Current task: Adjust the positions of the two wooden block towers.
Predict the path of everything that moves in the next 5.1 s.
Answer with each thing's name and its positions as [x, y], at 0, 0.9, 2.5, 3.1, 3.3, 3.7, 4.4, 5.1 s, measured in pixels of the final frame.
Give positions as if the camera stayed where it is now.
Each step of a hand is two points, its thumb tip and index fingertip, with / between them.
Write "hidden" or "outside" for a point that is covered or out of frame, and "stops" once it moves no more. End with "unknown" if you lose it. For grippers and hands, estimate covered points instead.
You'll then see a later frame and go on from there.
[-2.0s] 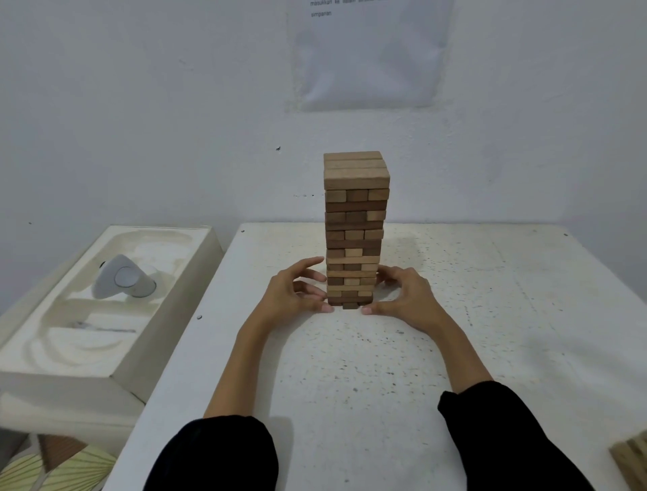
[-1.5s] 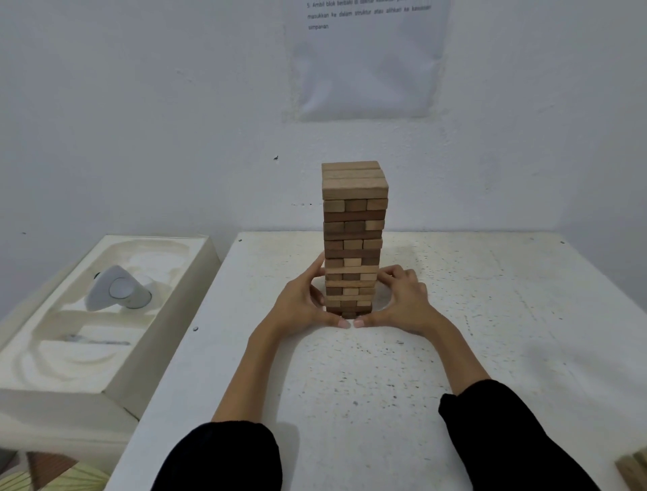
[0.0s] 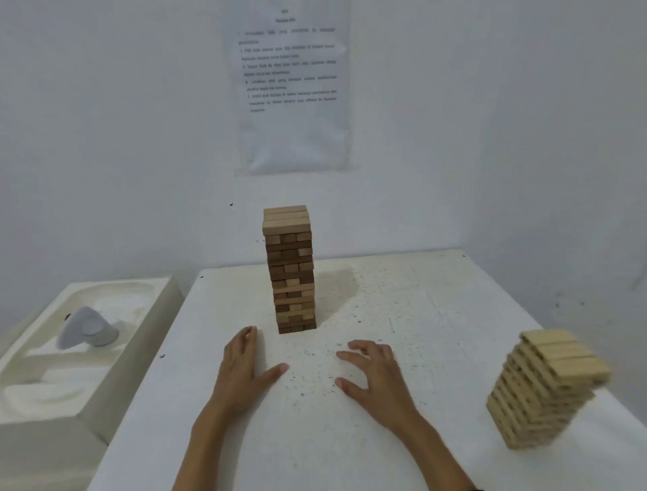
short pale wooden block tower: [544, 388] [544, 388] [447, 363] [400, 361] [401, 363] [413, 379] [411, 375] [409, 372]
left hand: [285, 361]/[252, 323] [504, 327]/[515, 302] [442, 374]/[461, 373] [365, 362]/[414, 360] [370, 360]/[397, 350] [429, 376]/[386, 297] [426, 366]/[399, 300] [416, 361]/[390, 300]
right hand: [334, 373]/[335, 342] outside [445, 369]/[417, 364] [432, 364]/[389, 359] [439, 360]/[402, 350] [440, 360]/[417, 303] [428, 345]/[410, 313] [426, 363]/[412, 309]

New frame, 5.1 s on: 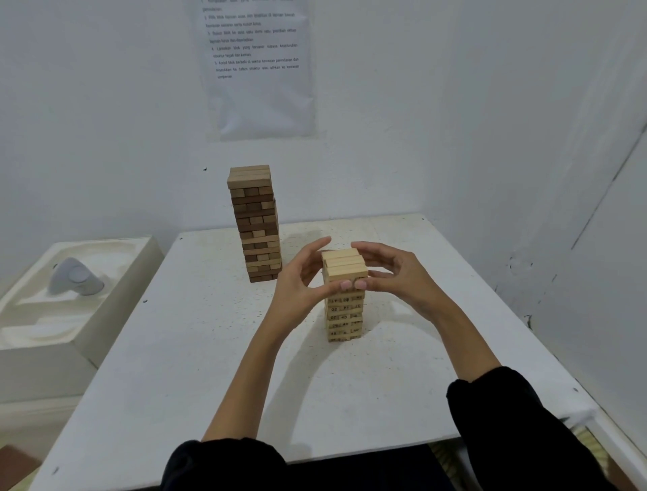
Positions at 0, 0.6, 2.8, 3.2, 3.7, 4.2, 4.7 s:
left hand: [349, 286]/[333, 240] [348, 296]/[331, 240] [302, 258]/[298, 260] [304, 294]/[323, 285] [307, 291]/[329, 278] [353, 317]/[332, 261] [353, 314]/[332, 264]
right hand: [355, 285]/[351, 247] [350, 300]/[350, 246] [400, 266]/[370, 258] [383, 286]/[348, 283] [384, 284]/[352, 284] [348, 328]/[341, 283] [343, 324]/[339, 289]

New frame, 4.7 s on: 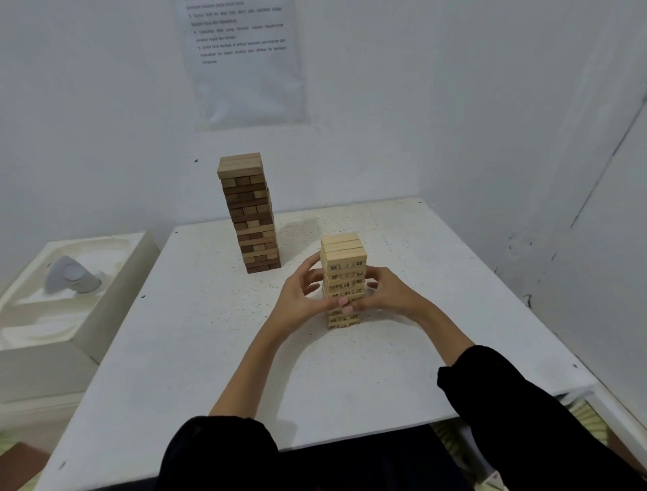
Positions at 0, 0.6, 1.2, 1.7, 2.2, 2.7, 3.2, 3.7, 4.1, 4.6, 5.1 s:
left hand: [350, 301]/[329, 251] [354, 295]/[330, 245] [361, 292]/[338, 245] [341, 283]/[309, 233] [354, 277]/[333, 220] [358, 277]/[337, 224] [275, 244]/[295, 235] [299, 288]/[327, 276] [302, 281]/[332, 281] [343, 328]/[317, 272] [340, 320]/[316, 268]
right hand: [341, 311]/[337, 276] [344, 309]/[338, 278] [343, 310]/[336, 279] [368, 289]/[365, 244] [344, 285]/[335, 245] [340, 286]/[334, 250] [380, 260]/[363, 244] [376, 276]/[338, 274] [380, 273]/[351, 274] [345, 330]/[345, 287] [343, 320]/[340, 284]

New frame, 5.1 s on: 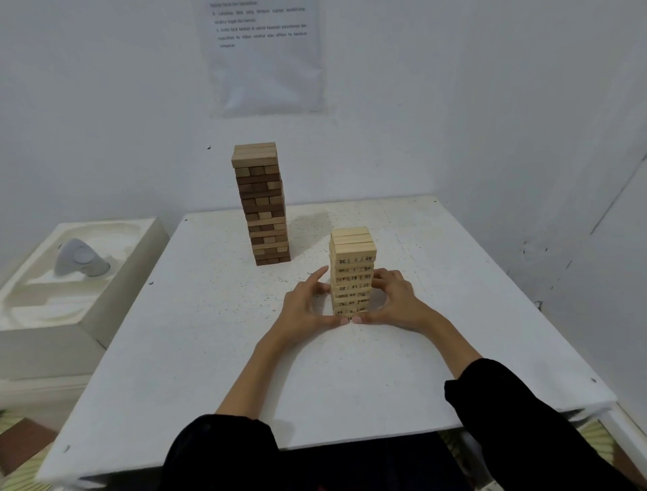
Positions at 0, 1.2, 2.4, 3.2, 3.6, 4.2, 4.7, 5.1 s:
short pale wooden block tower: [352, 274] [347, 240] [336, 227] stops
left hand: [349, 318]/[327, 263] [342, 278]/[331, 256] [325, 274]/[320, 248] [323, 263]/[318, 244] [324, 261]/[318, 251] [321, 259]/[315, 236] [310, 236]/[319, 224] [308, 237]/[316, 229]
right hand: [353, 319]/[350, 281] [344, 277]/[344, 250] [335, 264]/[340, 236] [333, 267]/[348, 235] [337, 264]/[346, 239] [340, 262]/[343, 235] [361, 227]/[344, 225] [364, 228]/[352, 222]

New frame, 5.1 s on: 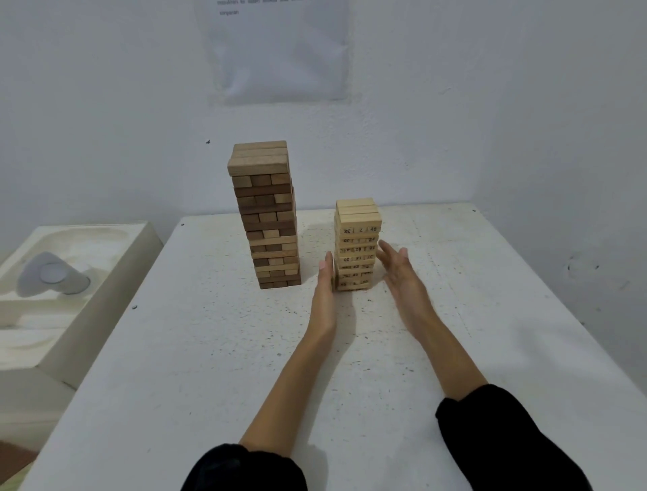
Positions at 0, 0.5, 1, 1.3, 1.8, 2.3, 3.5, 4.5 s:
short pale wooden block tower: [357, 245] [357, 244] [357, 243] [358, 242] [355, 239] [349, 233] stops
left hand: [324, 261]/[334, 248] [354, 298]/[327, 243] [351, 285]/[329, 241] [345, 281]/[336, 240] [335, 269]/[352, 247] [341, 277]/[321, 237] [329, 279]/[318, 245] [335, 283]/[311, 247]
right hand: [394, 250]/[378, 239] [349, 283]/[355, 239] [348, 284]/[351, 247] [349, 294]/[352, 247] [349, 291]/[347, 247] [344, 283]/[343, 242] [343, 281]/[358, 242] [339, 277]/[343, 237]

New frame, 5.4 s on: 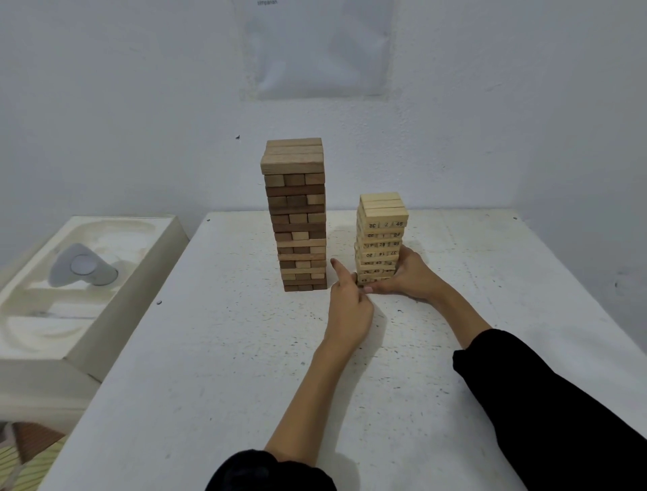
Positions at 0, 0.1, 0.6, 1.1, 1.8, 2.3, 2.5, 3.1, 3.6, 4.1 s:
left hand: [360, 289]/[331, 251] [360, 289]/[331, 251] [364, 295]/[339, 256] [356, 299]/[338, 259] [366, 297]/[353, 254] [350, 248]/[369, 236] [340, 241]/[360, 237] [341, 242]/[357, 234] [340, 216]/[355, 198] [337, 213]/[360, 198]
right hand: [362, 293]/[367, 249] [363, 294]/[367, 250] [388, 266]/[399, 234] [392, 293]/[396, 259] [382, 305]/[384, 260] [402, 256]/[393, 236] [414, 249]/[381, 238] [412, 254]/[389, 240] [447, 208]/[405, 196] [437, 208]/[401, 198]

